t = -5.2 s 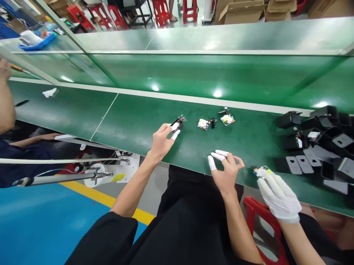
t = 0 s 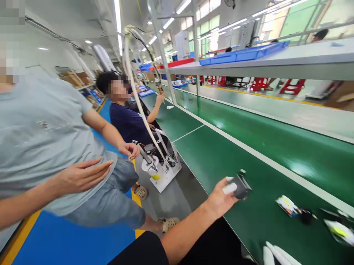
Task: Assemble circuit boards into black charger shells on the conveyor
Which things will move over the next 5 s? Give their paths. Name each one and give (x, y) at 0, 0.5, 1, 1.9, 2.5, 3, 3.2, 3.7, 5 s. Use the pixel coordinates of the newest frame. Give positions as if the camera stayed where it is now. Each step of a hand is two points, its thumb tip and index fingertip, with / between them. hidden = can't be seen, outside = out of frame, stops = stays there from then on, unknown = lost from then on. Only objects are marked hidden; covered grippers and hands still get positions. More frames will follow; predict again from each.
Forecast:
black charger shell with board and plug cap: (240, 187) (245, 190) (229, 153) stops
left hand: (236, 184)/(235, 180) (236, 197)/(256, 215) (238, 190)/(243, 192) (260, 225)/(252, 224) (283, 218)/(271, 219) (290, 191)/(290, 190) (294, 201)/(294, 196) (292, 203)/(295, 200) (290, 201)/(294, 198)

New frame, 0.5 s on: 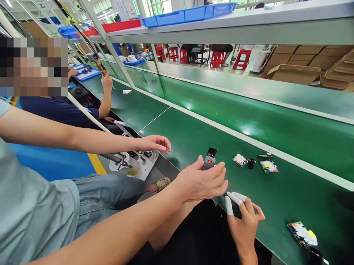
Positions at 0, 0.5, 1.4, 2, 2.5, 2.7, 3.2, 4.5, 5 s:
black charger shell with board and plug cap: (209, 163) (188, 140) stops
left hand: (203, 171)/(219, 179) (206, 163)/(210, 163) (224, 184)/(218, 185) (238, 173)/(230, 177) (242, 150)/(242, 150) (244, 157)/(244, 153) (243, 159)/(245, 156) stops
right hand: (230, 201)/(229, 196) (228, 200)/(228, 195) (229, 204)/(228, 201) (241, 205)/(239, 197) (242, 165)/(243, 164) (237, 168)/(237, 167) (234, 168)/(237, 171) stops

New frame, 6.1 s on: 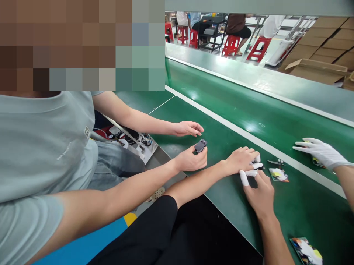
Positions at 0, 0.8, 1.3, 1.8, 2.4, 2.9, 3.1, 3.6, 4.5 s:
left hand: (253, 163)/(256, 161) (256, 165)/(257, 164) (256, 165)/(257, 163) (256, 166)/(256, 164) (255, 167)/(256, 164) (256, 167)/(257, 164) (255, 167)/(257, 164) (257, 169)/(259, 166) (258, 170)/(260, 167)
right hand: (243, 174)/(245, 177) (242, 176)/(244, 179) (243, 177)/(244, 180) (243, 178)/(244, 181) (244, 178)/(246, 182) (243, 178)/(245, 182) (243, 179)/(245, 183) (245, 182)/(247, 186) (246, 183)/(248, 187)

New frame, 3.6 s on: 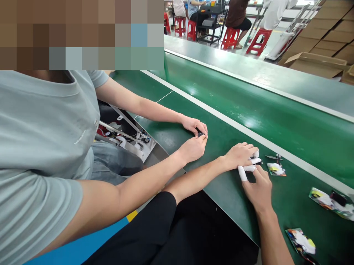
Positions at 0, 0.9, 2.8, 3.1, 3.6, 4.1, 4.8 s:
circuit board with black plug cap: hidden hidden hidden hidden (255, 162) (249, 156) (272, 169)
left hand: (252, 158)/(254, 156) (253, 159)/(255, 156) (252, 156)/(254, 152) (252, 155)/(253, 157) (251, 153)/(256, 150) (247, 167)/(250, 155) (286, 189)/(284, 163)
right hand: (241, 169)/(243, 173) (242, 170)/(244, 174) (242, 169)/(244, 173) (241, 169)/(243, 174) (268, 167)/(269, 162) (249, 167)/(255, 161) (281, 180)/(270, 168)

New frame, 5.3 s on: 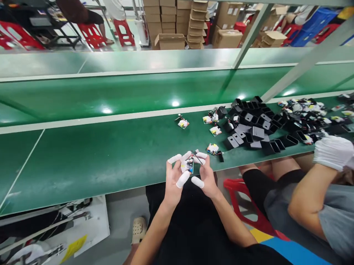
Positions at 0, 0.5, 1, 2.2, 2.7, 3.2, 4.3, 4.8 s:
circuit board with black plug cap: (188, 166) (207, 166) (249, 169) (160, 163) (165, 169) (175, 169) (193, 175) (182, 191)
black charger shell: (230, 143) (230, 143) (231, 142) (146, 169) (159, 174) (164, 178) (168, 190) (172, 188)
left hand: (189, 170)/(182, 157) (205, 173)/(198, 154) (235, 146)/(232, 137) (159, 166)/(154, 162) (162, 167)/(168, 169) (180, 178)/(172, 170) (178, 200)/(167, 176) (182, 199)/(171, 169)
right hand: (191, 179)/(191, 159) (203, 177)/(207, 163) (250, 174)/(254, 163) (160, 163)/(162, 161) (159, 182)/(162, 160) (172, 175)/(175, 160) (198, 186)/(192, 162) (185, 219)/(188, 185)

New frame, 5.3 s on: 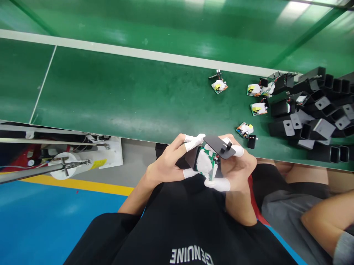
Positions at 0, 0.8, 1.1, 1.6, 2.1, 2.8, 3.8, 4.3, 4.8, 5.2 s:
circuit board with black plug cap: (206, 162) (199, 156) (201, 154) (201, 153) (193, 137) hidden hidden hidden (192, 150) (194, 155)
black charger shell: (195, 158) (197, 155) (196, 153) (198, 153) (193, 148) (203, 135) (203, 139) (201, 140) (194, 154) (197, 149)
left hand: (200, 168)/(204, 138) (203, 176)/(196, 143) (201, 170)/(193, 142) (201, 171)/(195, 144) (206, 157)/(192, 136) (195, 144)/(191, 126) (197, 146)/(190, 132) (199, 149)/(193, 133) (194, 161)/(192, 143) (195, 162)/(189, 142)
right hand: (198, 185)/(217, 155) (191, 169)/(205, 143) (200, 160)/(205, 144) (196, 160)/(204, 145) (195, 164)/(198, 142) (209, 139)/(207, 130) (208, 145)/(209, 135) (199, 153)/(211, 134) (197, 164)/(202, 148) (194, 167)/(201, 141)

